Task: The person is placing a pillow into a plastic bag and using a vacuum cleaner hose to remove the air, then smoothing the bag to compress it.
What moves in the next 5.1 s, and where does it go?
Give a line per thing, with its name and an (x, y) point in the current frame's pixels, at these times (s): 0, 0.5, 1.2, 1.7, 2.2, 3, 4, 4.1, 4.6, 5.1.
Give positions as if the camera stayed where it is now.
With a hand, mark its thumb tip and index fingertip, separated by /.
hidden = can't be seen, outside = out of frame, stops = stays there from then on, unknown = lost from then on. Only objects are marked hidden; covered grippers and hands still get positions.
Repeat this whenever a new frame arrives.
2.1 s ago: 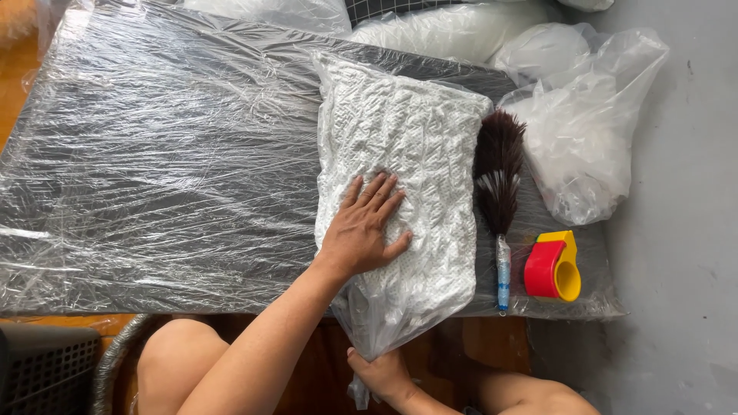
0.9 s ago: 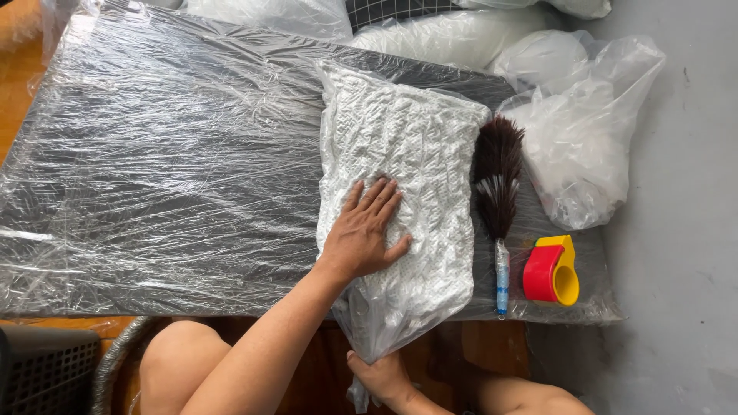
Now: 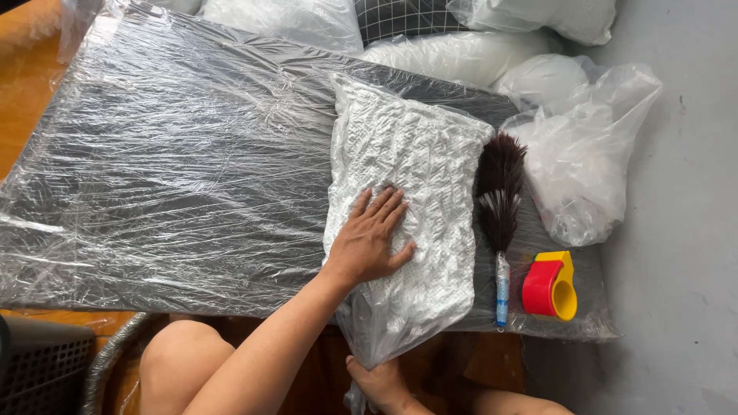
white pillow in clear plastic bag: (404, 213) (404, 217) (401, 216) (402, 217) (382, 217) (387, 225) (386, 216) (384, 215) (387, 214) (380, 215)
vacuum cleaner hose with gray nozzle: (111, 352) (109, 352) (117, 351) (111, 354) (138, 334) (172, 334) (162, 324) (161, 323) (187, 326) (197, 347)
left hand: (418, 245)/(408, 201) (417, 245)/(408, 201) (376, 212)/(350, 181) (366, 194)/(320, 189) (338, 206)/(300, 188) (428, 157)/(394, 116) (422, 154)/(387, 111) (420, 154)/(384, 111) (422, 156)/(392, 112) (498, 329)/(495, 272)
right hand: (350, 357)/(362, 331) (352, 356)/(360, 343) (353, 363)/(367, 367) (361, 361)/(379, 367) (353, 371)/(364, 368) (360, 379)/(374, 375) (358, 379)/(372, 384) (355, 377)/(365, 380) (359, 372)/(377, 380) (349, 370)/(359, 354)

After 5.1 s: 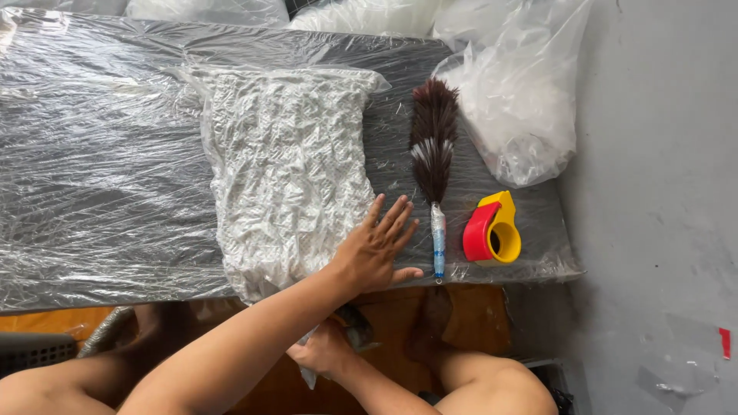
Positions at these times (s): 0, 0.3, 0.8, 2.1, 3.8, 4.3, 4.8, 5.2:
white pillow in clear plastic bag: (291, 179) (291, 180) (292, 177) (308, 183) (313, 186) (310, 181) (303, 176) (296, 178)
vacuum cleaner hose with gray nozzle: (110, 329) (106, 330) (99, 336) (350, 323) (312, 319) (308, 316) (298, 307) (288, 299)
left hand: (422, 277)/(419, 220) (430, 278)/(417, 221) (405, 193)/(387, 154) (362, 111)/(336, 79) unknown
right hand: (284, 336)/(296, 320) (285, 337)/(296, 319) (289, 336)/(298, 321) (287, 341)/(295, 340) (300, 339)/(302, 346) (301, 341)/(311, 349) (296, 341)/(314, 346) (290, 343)/(309, 346)

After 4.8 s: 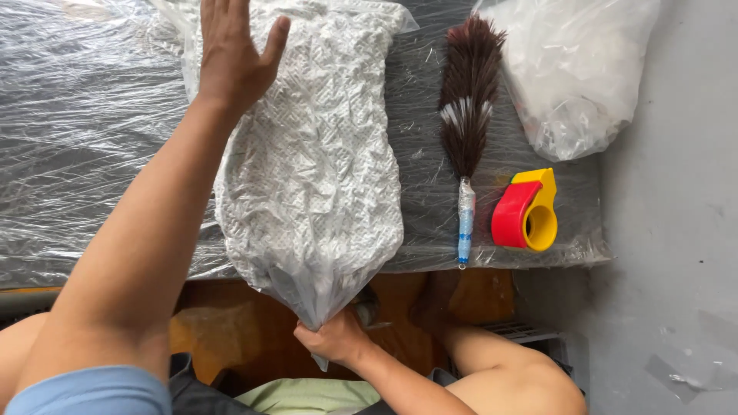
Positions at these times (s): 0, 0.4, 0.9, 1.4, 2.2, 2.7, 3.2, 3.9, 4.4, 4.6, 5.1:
white pillow in clear plastic bag: (307, 138) (301, 150) (289, 147) (283, 148) (282, 139) (287, 136) (287, 137) (290, 133) (293, 147) (294, 157) (294, 159)
vacuum cleaner hose with gray nozzle: (302, 288) (292, 286) (289, 275) (291, 271) (288, 268) (294, 273) (289, 271) (298, 268) (286, 273) (291, 387) (276, 364)
right hand: (301, 324)/(320, 331) (295, 333)/(317, 338) (285, 324)/(291, 315) (285, 317)/(294, 305) (285, 318)/(298, 314) (292, 320)/(309, 327) (285, 325)/(290, 304) (286, 312)/(295, 314) (259, 317)/(266, 326) (246, 320)/(255, 338) (233, 272)/(225, 295)

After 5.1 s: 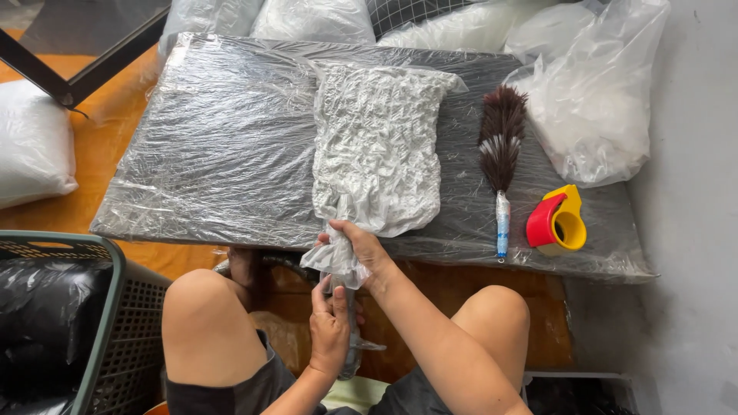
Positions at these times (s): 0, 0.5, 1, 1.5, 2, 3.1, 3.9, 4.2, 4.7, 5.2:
vacuum cleaner hose with gray nozzle: (346, 305) (340, 286) (340, 291) (340, 295) (341, 301) (265, 307) (274, 306) (330, 287) (367, 289) (367, 289)
left hand: (340, 289)/(332, 277) (355, 298)/(321, 274) (356, 309)/(344, 297) (355, 320)/(344, 309) (356, 330)/(345, 326) (290, 342)/(292, 334) (281, 319)/(303, 323) (334, 286)/(346, 298) (403, 258)/(402, 255) (363, 267)/(370, 263)
right hand: (329, 220)/(322, 237) (330, 207)/(320, 220) (331, 201)/(323, 214) (331, 202)/(324, 214) (329, 202)/(324, 215) (342, 206)/(347, 212) (371, 234)/(373, 242) (369, 235)/(374, 244) (364, 235)/(376, 246) (369, 235)/(390, 244)

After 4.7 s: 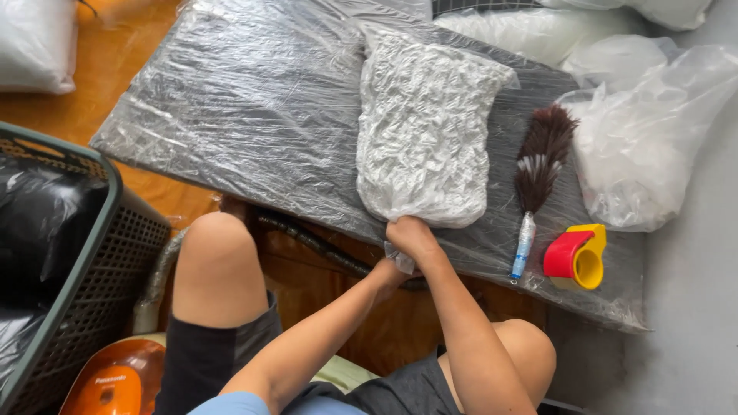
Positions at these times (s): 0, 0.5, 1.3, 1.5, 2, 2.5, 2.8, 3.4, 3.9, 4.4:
white pillow in clear plastic bag: (424, 129) (427, 128) (414, 162) (429, 134) (439, 129) (447, 148) (444, 139) (428, 128) (441, 135) (446, 79)
left hand: (415, 254)/(413, 250) (389, 260)/(393, 256) outside outside (199, 211)/(202, 217) (422, 131)/(406, 155) (412, 127)/(405, 135) (446, 204)/(440, 152) (387, 150)/(372, 168) (466, 184)/(440, 94)
right hand: (390, 224)/(396, 237) (394, 225)/(410, 238) (399, 226)/(413, 223) (403, 224)/(417, 225) (409, 227)/(411, 240) (425, 243)/(428, 259) (419, 237)/(422, 256) (373, 230)/(372, 237) (417, 227)/(418, 222) (391, 216)/(389, 224)

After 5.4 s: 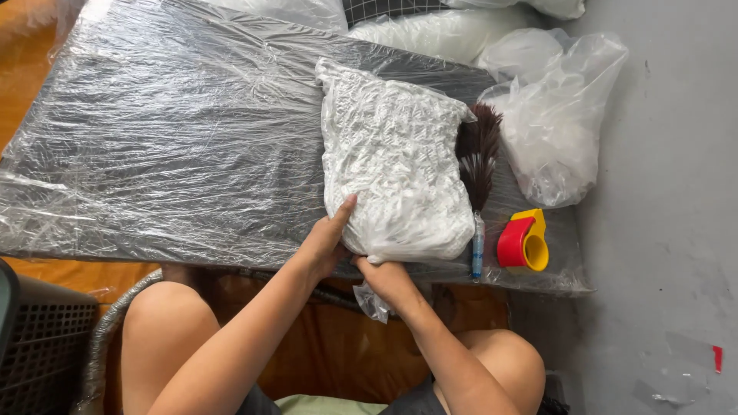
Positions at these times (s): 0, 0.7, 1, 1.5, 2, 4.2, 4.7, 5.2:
white pillow in clear plastic bag: (394, 164) (373, 149) (375, 151) (372, 151) (371, 151) hidden hidden (383, 179)
left hand: (357, 192)/(342, 208) (343, 174)/(333, 185) (341, 215)/(325, 228) (369, 251)/(363, 253) (368, 257)/(361, 254) unknown
right hand: (351, 256)/(358, 250) (354, 249)/(358, 252) (360, 251)/(364, 260) (360, 267)/(364, 259) (353, 284)/(360, 258) outside outside outside

